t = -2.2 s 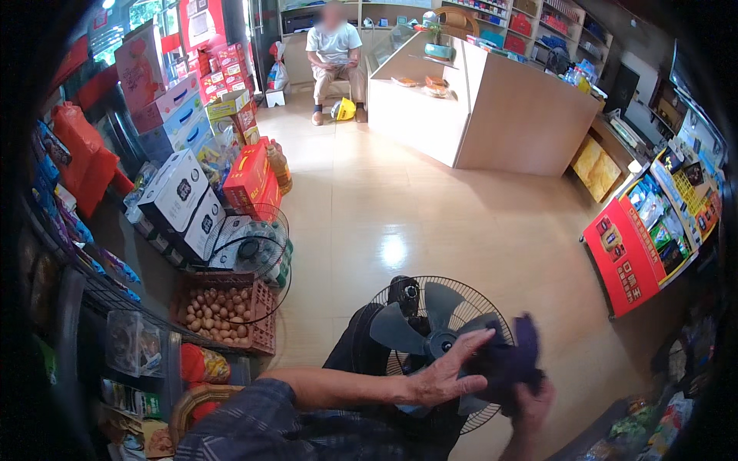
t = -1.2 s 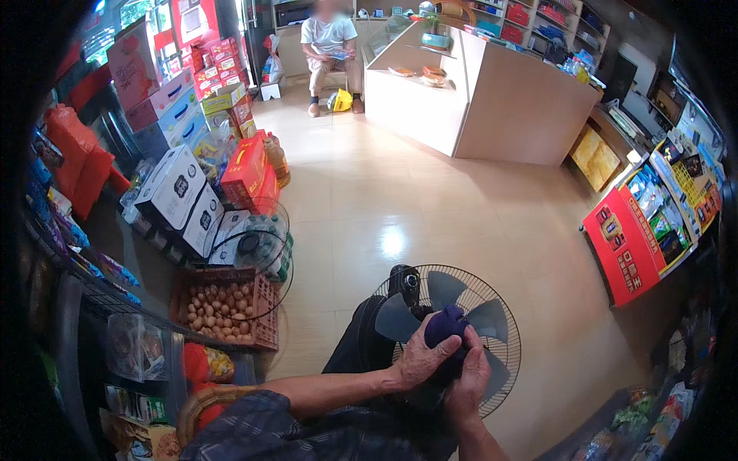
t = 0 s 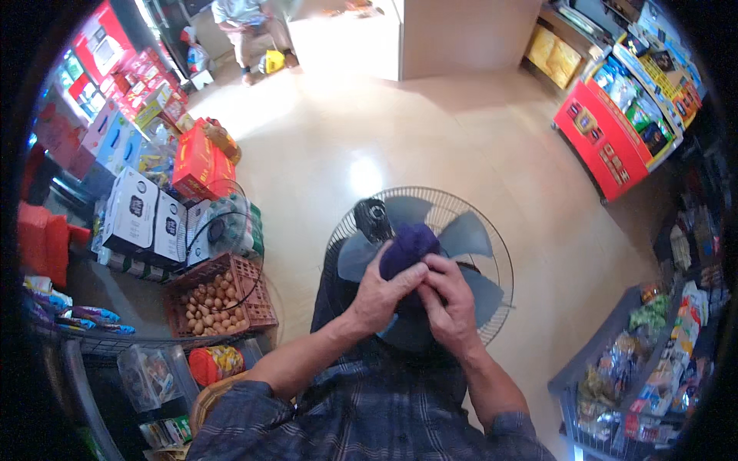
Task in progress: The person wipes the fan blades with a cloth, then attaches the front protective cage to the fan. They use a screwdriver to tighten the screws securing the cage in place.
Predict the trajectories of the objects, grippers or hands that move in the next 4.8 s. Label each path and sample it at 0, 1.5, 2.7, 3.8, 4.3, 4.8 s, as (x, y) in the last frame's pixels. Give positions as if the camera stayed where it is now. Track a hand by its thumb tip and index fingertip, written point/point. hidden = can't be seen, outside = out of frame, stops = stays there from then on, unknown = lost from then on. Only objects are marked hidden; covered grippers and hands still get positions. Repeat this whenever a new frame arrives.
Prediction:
dark purple cloth: (409, 256) (409, 273) (421, 303) (413, 296) (415, 296) (399, 315)
round dark fan blade cap: hidden (441, 287) (461, 296) (448, 298) (435, 298) (403, 286)
left hand: (421, 269)/(422, 247) (420, 269)/(422, 263) (422, 293)/(421, 281) (408, 293)/(397, 274) (422, 321)/(418, 274) (402, 301)/(395, 261)
right hand: (420, 288)/(419, 270) (433, 296)/(442, 274) (451, 297)/(462, 279) (447, 301)/(452, 285) (443, 299)/(442, 284) (416, 302)/(425, 281)

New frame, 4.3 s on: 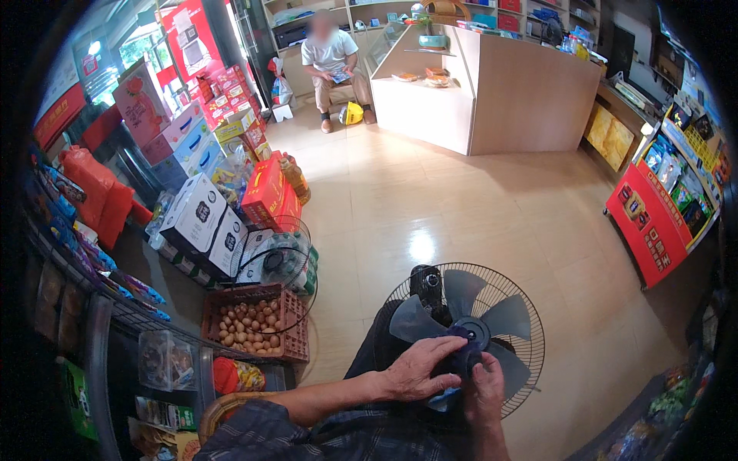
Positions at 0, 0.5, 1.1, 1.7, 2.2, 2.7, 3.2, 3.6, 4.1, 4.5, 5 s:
dark purple cloth: (454, 360) (436, 373) (451, 368) (454, 369) (467, 380) (462, 376) (456, 377) (473, 376) (511, 412) (521, 437) (481, 325)
round dark fan blade cap: (470, 364) (446, 349) (414, 330) (436, 356) (450, 364) (446, 364) (426, 347) (410, 333) (390, 315) (413, 333) (439, 380)
left hand: (456, 382)/(461, 340) (442, 361)/(443, 326) (389, 331)/(428, 309) (438, 372)/(454, 339) (446, 381)/(460, 343) (453, 358)/(458, 352) (442, 356)/(464, 346) (447, 371)/(467, 363) (369, 295)/(399, 295) (427, 335)/(422, 322) (446, 399)/(452, 372)
right hand: (478, 366)/(479, 354) (454, 365)/(465, 348) (475, 362)/(463, 356) (445, 378)/(463, 356) (475, 375)/(468, 368) (445, 383)/(462, 371) (445, 380)/(463, 370) (468, 372)/(488, 363) (580, 380)/(560, 369) (588, 415)/(575, 410) (476, 323)/(488, 307)

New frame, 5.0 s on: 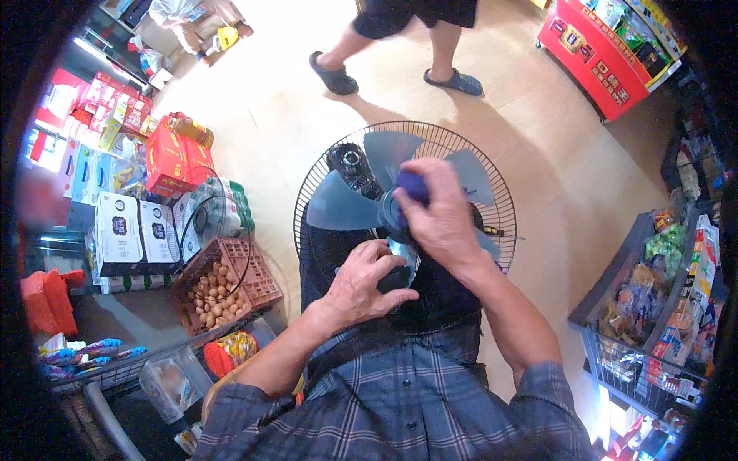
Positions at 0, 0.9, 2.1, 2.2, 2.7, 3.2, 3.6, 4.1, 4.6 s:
dark purple cloth: (412, 194) (469, 328) (535, 284) (544, 291) (515, 320) hidden hidden hidden hidden
round dark fan blade cap: (392, 277) (395, 264) (508, 316) (502, 313) (478, 299) (456, 285) (413, 203) stops
left hand: (411, 296)/(404, 262) (413, 268)/(404, 247) (525, 333)/(529, 302) (539, 361)/(542, 329) (493, 281)/(501, 285) (444, 266)/(464, 277) (409, 233)/(383, 193) (413, 236)/(390, 195) (414, 234)/(393, 194)
right hand: (405, 194)/(412, 168) (491, 367)/(468, 349) (565, 297)/(519, 273) (570, 293)/(531, 271) (519, 312)/(525, 298) (454, 304)/(468, 262) (418, 213)/(418, 179) (423, 215)/(417, 186) (429, 218)/(406, 191)

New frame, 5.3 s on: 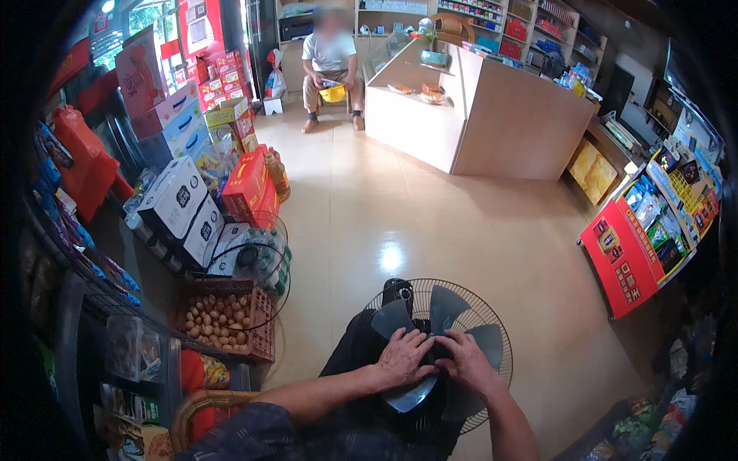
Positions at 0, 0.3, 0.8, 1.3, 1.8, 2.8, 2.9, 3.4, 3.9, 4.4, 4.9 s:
right hand: (441, 361)/(441, 339) (439, 356)/(447, 335) (445, 363)/(446, 330) (446, 351)/(451, 331) (447, 360)/(449, 334) (451, 338)/(461, 319) (447, 335)/(453, 319) (490, 314)/(473, 307) (454, 328)/(455, 323) (436, 346)/(457, 341) (435, 356)/(446, 338)

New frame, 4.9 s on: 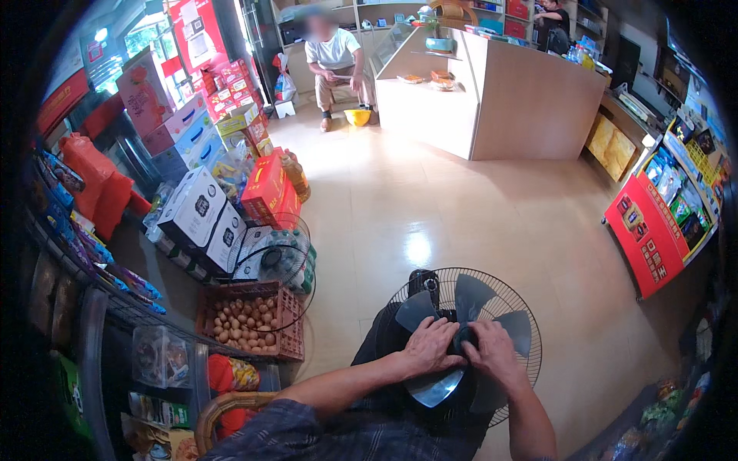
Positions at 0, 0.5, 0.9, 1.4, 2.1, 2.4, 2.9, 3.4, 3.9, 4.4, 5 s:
round dark fan blade cap: (465, 339) (466, 339) (466, 339) (468, 336) (465, 338) (467, 335) (467, 338) (472, 336) (480, 338) (479, 340) (472, 339)
right hand: (462, 347)/(472, 327) (457, 349)/(465, 326) (457, 348)/(466, 326) (465, 344)/(480, 322) (457, 349)/(466, 324) (459, 349)/(470, 324) (459, 350)/(470, 329) (466, 347)/(470, 317) (477, 342)/(487, 325) (466, 350)/(478, 333) (465, 348)/(482, 330)

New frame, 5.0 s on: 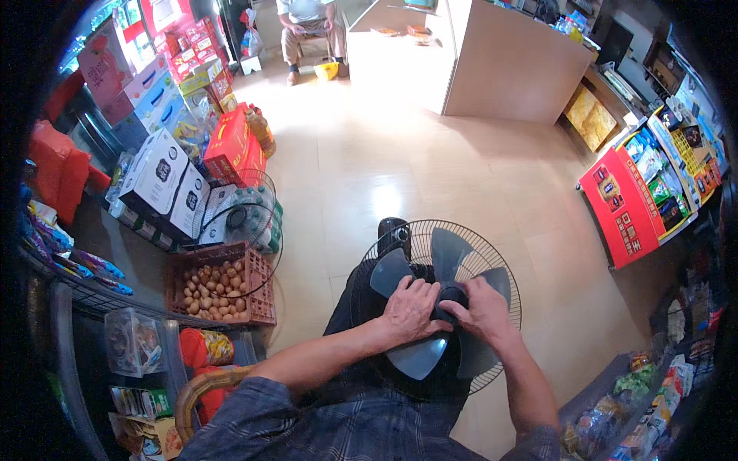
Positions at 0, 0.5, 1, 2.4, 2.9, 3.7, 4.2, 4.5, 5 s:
left hand: (448, 326)/(438, 286) (447, 322)/(441, 284) (450, 324)/(442, 282) (448, 324)/(443, 284) (449, 325)/(446, 283) (447, 324)/(443, 286) (446, 329)/(446, 285) (450, 327)/(444, 284) (305, 253)/(300, 237)

